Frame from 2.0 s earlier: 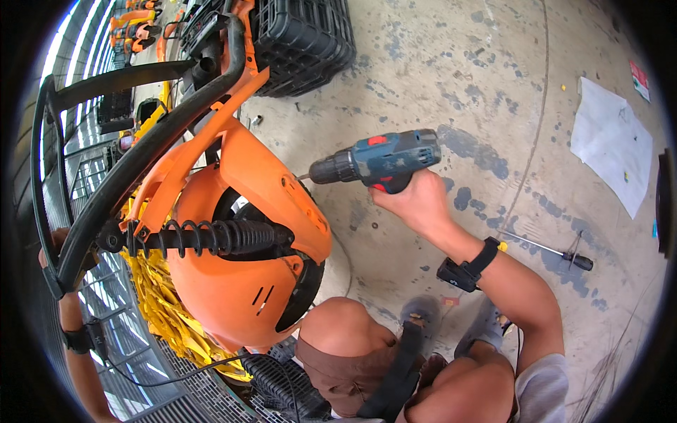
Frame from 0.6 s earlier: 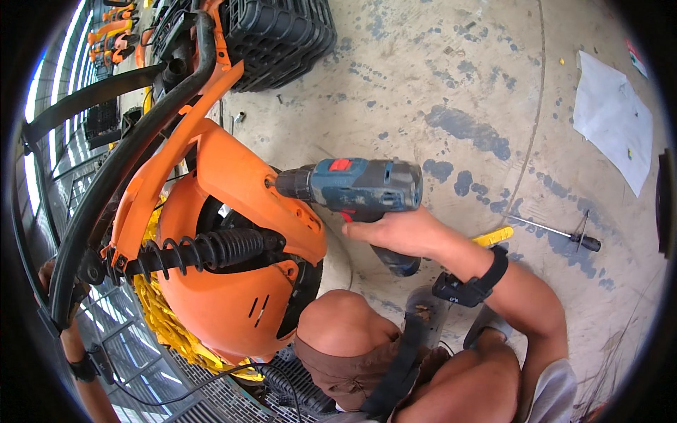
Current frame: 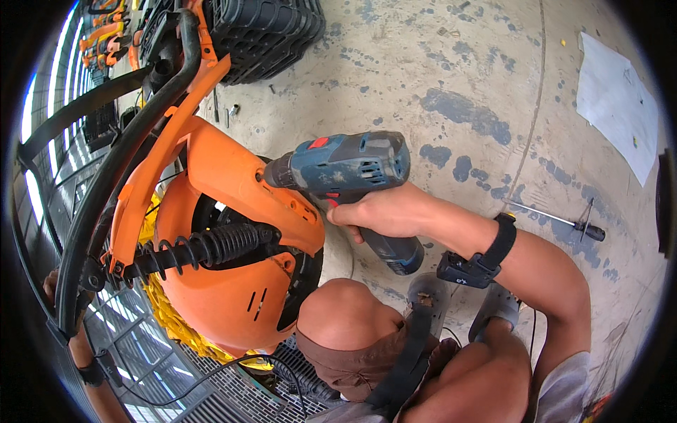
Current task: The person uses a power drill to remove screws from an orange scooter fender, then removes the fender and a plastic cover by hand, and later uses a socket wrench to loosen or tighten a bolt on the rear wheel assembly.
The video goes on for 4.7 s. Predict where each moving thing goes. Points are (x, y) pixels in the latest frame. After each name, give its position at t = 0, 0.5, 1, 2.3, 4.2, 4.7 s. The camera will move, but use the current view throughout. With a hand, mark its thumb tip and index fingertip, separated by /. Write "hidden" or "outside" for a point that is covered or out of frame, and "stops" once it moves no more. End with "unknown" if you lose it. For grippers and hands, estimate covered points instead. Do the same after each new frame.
blue cordless drill: (344, 167) (349, 152) (356, 159) (373, 146) (301, 134) (300, 122)
long orange side cover: (254, 182) (254, 182) (254, 182) (272, 165) (295, 150) (295, 150)
left hand: (75, 301)/(57, 279) (74, 303)/(59, 279) (72, 296)/(59, 273) (70, 287)/(59, 263) unknown
right hand: (332, 216)/(350, 229) (343, 201)/(345, 206) (344, 198)/(344, 212) (361, 193)/(361, 193) (297, 179)/(305, 175) (301, 167)/(310, 166)

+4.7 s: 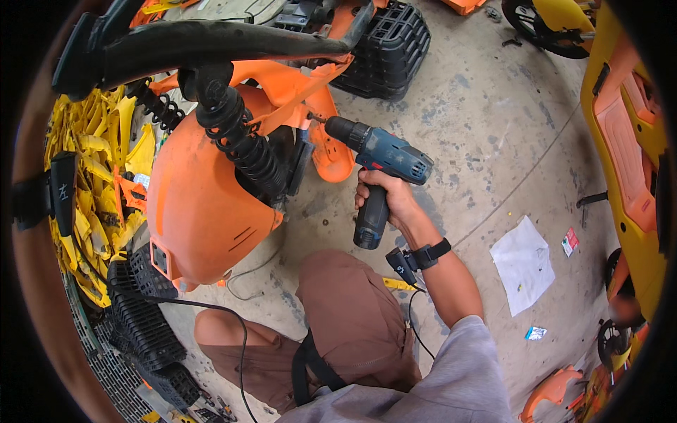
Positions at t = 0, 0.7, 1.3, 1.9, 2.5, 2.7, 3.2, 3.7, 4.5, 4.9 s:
blue cordless drill: (387, 154) (427, 214) (420, 248) hidden hidden hidden (424, 237) (416, 237) (334, 258) (335, 261)
large orange rear fender: (196, 206) (196, 206) (237, 187) (241, 177) (248, 174) (261, 170) (213, 189) (211, 190) (191, 207) (194, 209)
right hand: (366, 174)/(365, 177) (425, 224)/(430, 215) (428, 231)/(426, 213) (234, 198)/(254, 180) (250, 199)/(270, 181) (321, 197)/(322, 180) (444, 253)/(448, 230) (429, 256)/(434, 231) (333, 281)/(333, 267) (329, 281)/(332, 272)

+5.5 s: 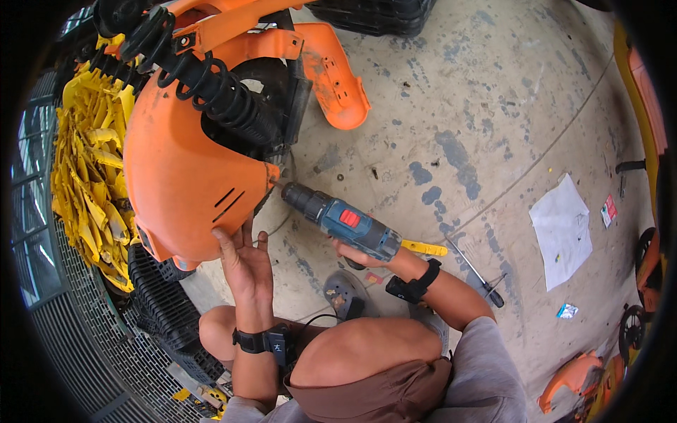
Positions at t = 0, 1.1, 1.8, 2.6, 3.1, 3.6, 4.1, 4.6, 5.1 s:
blue cordless drill: (351, 222) (349, 226) (343, 235) (340, 228) (358, 207) (347, 224) (345, 223) (339, 232) (355, 210)
large orange rear fender: (178, 178) (177, 176) (175, 178) (171, 182) (168, 185) (168, 183) (164, 181) (167, 182) (169, 185)
left hand: (212, 232)/(223, 213) (213, 232)/(225, 212) (212, 234)/(223, 212) (208, 236)/(221, 213) (209, 236)/(221, 212) (206, 238)/(219, 214) (207, 238)/(220, 215) (208, 237)/(222, 215) (223, 217)/(226, 201)
right hand: (339, 247)/(337, 243) (338, 245)/(336, 240) (335, 250)/(336, 241) (338, 243)/(340, 234) (336, 240)/(329, 247) (331, 257)/(329, 241) (332, 254)/(332, 248) (331, 255)/(330, 250) (331, 246)/(324, 247)

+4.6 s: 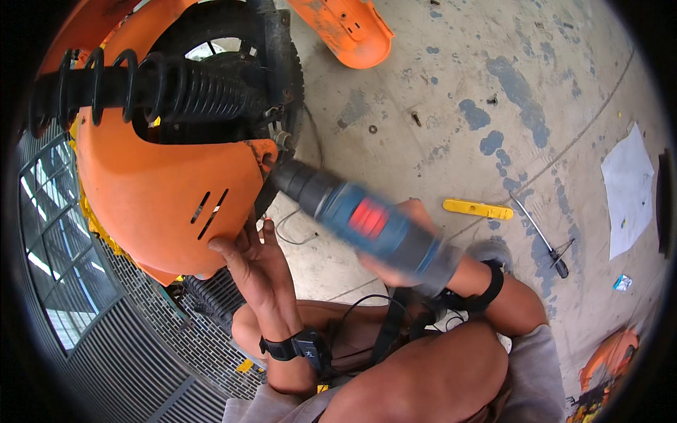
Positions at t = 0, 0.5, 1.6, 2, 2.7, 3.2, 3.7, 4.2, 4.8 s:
blue cordless drill: (370, 223) (387, 189) (367, 225) (461, 241) (567, 197) stops
large orange rear fender: (146, 199) (147, 203) (149, 206) (145, 211) (197, 152) (104, 256) (66, 348) (69, 316) (124, 419)
left hand: (207, 249)/(223, 214) (216, 224)/(225, 195) (215, 227)/(227, 200) (199, 243)/(209, 216) (235, 248)/(254, 236) (229, 215)/(241, 195) (149, 278)/(149, 265) (129, 277)/(127, 264) (166, 355)/(159, 335)
right hand: (365, 250)/(363, 241) (363, 240)/(354, 238) (374, 258)/(371, 240) (458, 256)/(447, 220) (575, 136)/(560, 76) (160, 122)/(190, 115) (136, 134)/(137, 133) (138, 191)/(139, 195) (219, 338)/(203, 291)

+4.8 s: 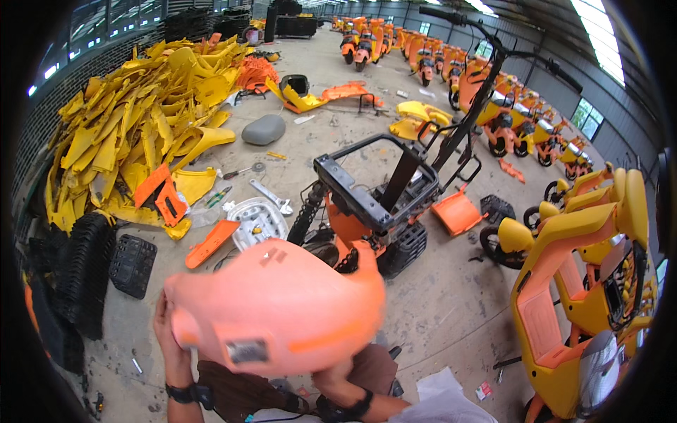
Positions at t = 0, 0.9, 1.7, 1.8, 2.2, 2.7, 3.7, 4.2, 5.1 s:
large orange rear fender: (280, 309) (463, 396) outside stops
left hand: (168, 301)/(170, 286) (291, 280)/(277, 264) stops
right hand: (327, 327)/(319, 316) (455, 406)/(452, 404) (389, 389)/(399, 381) (389, 389)/(400, 381) (385, 387)/(396, 380) (381, 275)/(390, 263) (377, 256)/(378, 253) (365, 252)/(368, 241) (373, 262)/(383, 249)

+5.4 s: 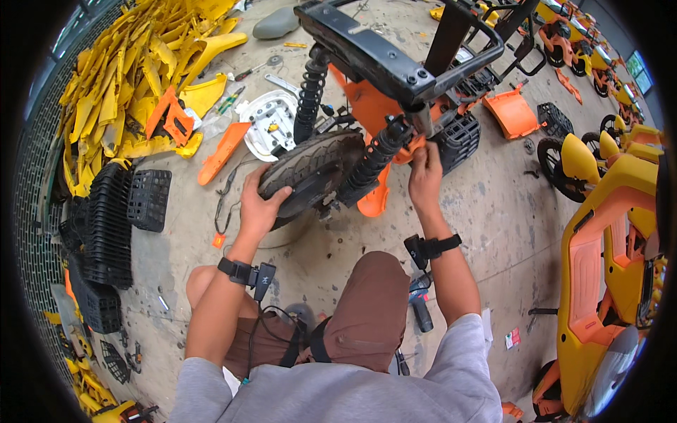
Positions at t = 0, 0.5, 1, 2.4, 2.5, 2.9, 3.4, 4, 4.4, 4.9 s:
orange inner plastic cover: (372, 106) (369, 97) (365, 99) (353, 87) (353, 84) (354, 83) (348, 87) (343, 86) stops
left hand: (286, 188)/(268, 164) (286, 188)/(266, 165) (288, 188)/(270, 165) (287, 192)/(269, 167) (286, 192)/(269, 167) (287, 192)/(269, 168) (287, 193)/(269, 168) (299, 194)/(276, 166) (203, 219)/(211, 215) (53, 302)/(55, 294)
right hand: (418, 147)/(415, 145) (401, 137)/(401, 130) (397, 146)/(390, 138) (373, 109)/(386, 75) (373, 110)/(383, 73) (372, 104)/(377, 75) (367, 111)/(372, 85) (414, 209)/(420, 194) (395, 105)/(400, 96) (291, 149)/(308, 139)

